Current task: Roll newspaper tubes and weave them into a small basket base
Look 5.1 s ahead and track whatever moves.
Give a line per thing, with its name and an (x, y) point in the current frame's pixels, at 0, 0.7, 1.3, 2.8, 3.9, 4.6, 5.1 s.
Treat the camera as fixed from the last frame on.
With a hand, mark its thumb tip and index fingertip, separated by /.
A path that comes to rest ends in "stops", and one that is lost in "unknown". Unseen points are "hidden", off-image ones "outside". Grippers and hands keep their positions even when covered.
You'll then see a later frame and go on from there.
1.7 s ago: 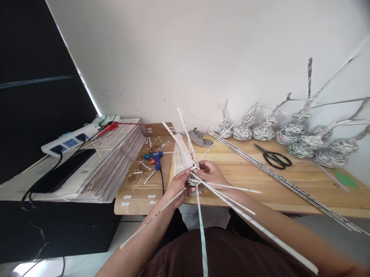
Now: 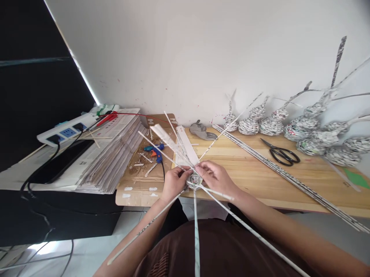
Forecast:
woven newspaper basket base with spokes: (194, 178) (194, 185) (191, 186) (177, 182) (136, 187) (143, 184) (148, 184)
blue hot glue gun: (156, 151) (156, 151) (156, 151) (156, 151) (152, 151) (167, 148) (163, 155)
left hand: (191, 170)/(192, 170) (191, 172)/(193, 170) (189, 175)/(192, 172) (173, 174)/(172, 170) (130, 181)/(130, 176) (138, 177)/(138, 173) (142, 176)/(142, 173)
right hand: (198, 169)/(196, 169) (195, 174)/(193, 176) (191, 175)/(189, 175) (189, 175)/(184, 173) (157, 153)/(156, 155) (170, 151)/(171, 156) (168, 154)/(168, 162)

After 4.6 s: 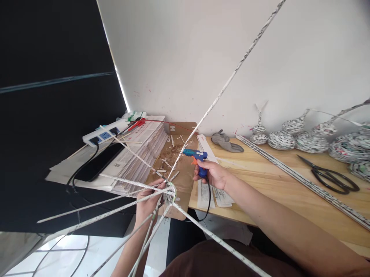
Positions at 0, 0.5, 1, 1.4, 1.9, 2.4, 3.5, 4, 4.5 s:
woven newspaper basket base with spokes: (169, 193) (175, 194) (178, 200) (175, 199) (178, 195) (194, 196) stops
blue hot glue gun: (198, 158) (195, 166) (196, 168) (201, 164) (222, 190) (242, 198) (248, 190) (246, 186) (245, 186)
left hand: (166, 185)/(164, 180) (171, 185)/(169, 182) (175, 189)/(173, 186) (172, 188)/(171, 184) (175, 184)/(175, 180) (192, 184)/(190, 180) stops
right hand: (196, 161)/(197, 166) (196, 165)/(195, 172) (203, 161)/(200, 174) (202, 171)/(202, 172) (218, 201)/(219, 206) (233, 207)/(230, 204) (237, 199)/(245, 213) stops

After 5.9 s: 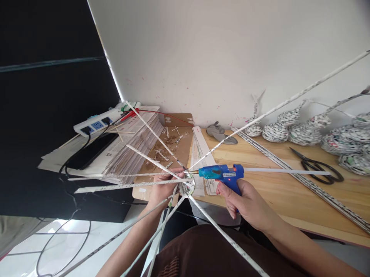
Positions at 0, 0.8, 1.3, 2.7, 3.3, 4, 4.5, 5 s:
woven newspaper basket base with spokes: (187, 184) (186, 184) (187, 185) (178, 187) (164, 186) (149, 185) (166, 183) (174, 182)
blue hot glue gun: (224, 175) (227, 173) (223, 176) (206, 190) (202, 184) (184, 152) stops
left hand: (187, 175)/(185, 170) (186, 175)/(185, 169) (187, 176)/(185, 170) (181, 174)/(180, 172) (167, 179)/(166, 175) (149, 176)/(149, 173) (167, 174)/(165, 172) (176, 176)/(174, 172)
right hand: (218, 183)/(222, 197) (221, 183)/(224, 196) (217, 187)/(221, 197) (214, 198)/(215, 198) (211, 191)/(209, 189) (182, 150)/(182, 160) (218, 150)/(220, 154) (300, 179)/(304, 181)

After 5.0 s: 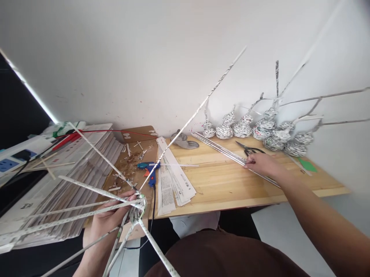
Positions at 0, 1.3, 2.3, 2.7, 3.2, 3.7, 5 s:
woven newspaper basket base with spokes: (137, 208) (161, 210) (162, 212) (163, 213) (162, 212) (164, 213) (168, 217)
single rolled newspaper tube: hidden (228, 172) (228, 173) (228, 174) (232, 179) (235, 187) (236, 187)
left hand: (138, 200)/(137, 195) (161, 196)/(160, 192) (160, 198)/(159, 194) (162, 199)/(161, 194) (163, 199)/(160, 195) (164, 199)/(163, 195) (167, 202)/(166, 198)
right hand: (245, 165)/(248, 166) (257, 151)/(243, 159) (246, 162)/(237, 167) (240, 166)/(231, 169) (207, 188)/(202, 190) (199, 195)/(194, 195) (192, 200)/(188, 199)

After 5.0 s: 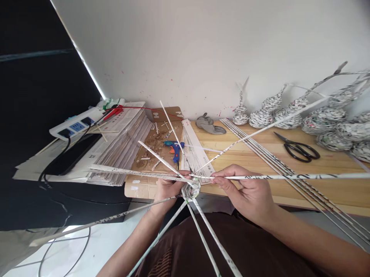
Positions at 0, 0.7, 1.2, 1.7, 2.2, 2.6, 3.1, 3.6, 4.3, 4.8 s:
woven newspaper basket base with spokes: (191, 189) (192, 189) (194, 191) (194, 191) (195, 190) (196, 190) (189, 190) (178, 184) (167, 183) (169, 184)
single rolled newspaper tube: (277, 177) (277, 167) (279, 167) (279, 171) (280, 182) (285, 175) (316, 188) (326, 173) (325, 158) (311, 159)
bundle of rolled newspaper tubes: (286, 172) (286, 172) (286, 172) (286, 172) (286, 172) (286, 172) (286, 172) (282, 159) (283, 147) (284, 138)
left hand: (192, 177)/(190, 174) (192, 177)/(191, 174) (192, 179)/(191, 176) (192, 179)/(192, 176) (192, 179)/(191, 174) (192, 178)/(193, 174) (190, 179)/(186, 178) (181, 177)/(177, 176) (168, 172)/(167, 173) (170, 174)/(168, 175)
right hand: (219, 180)/(215, 178) (216, 175)/(213, 174) (212, 177)/(210, 175) (209, 179)/(207, 177) (200, 180)/(204, 176) (199, 177)/(199, 179) (223, 180)/(220, 170) (281, 162)/(281, 161) unknown

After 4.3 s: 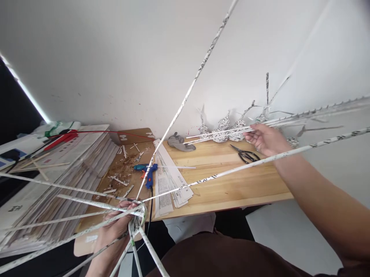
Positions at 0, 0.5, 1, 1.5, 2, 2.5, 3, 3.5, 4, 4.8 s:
woven newspaper basket base with spokes: (138, 218) (141, 218) (146, 215) (147, 213) (150, 215) (155, 209) (177, 202) (178, 212) (181, 220) (177, 212)
single rolled newspaper tube: (257, 163) (251, 165) (258, 166) (253, 163) (251, 172) (258, 169) (262, 174) (252, 176) (255, 186) (257, 177)
bundle of rolled newspaper tubes: (236, 156) (235, 149) (235, 164) (231, 156) stops
left hand: (138, 203)/(137, 204) (142, 205)/(139, 206) (147, 202)/(145, 202) (153, 203)/(147, 199) (151, 202)/(148, 204) (158, 201)/(154, 202) (175, 191)/(172, 190) (175, 202)/(173, 198) (176, 210)/(175, 203) (171, 205)/(172, 202)

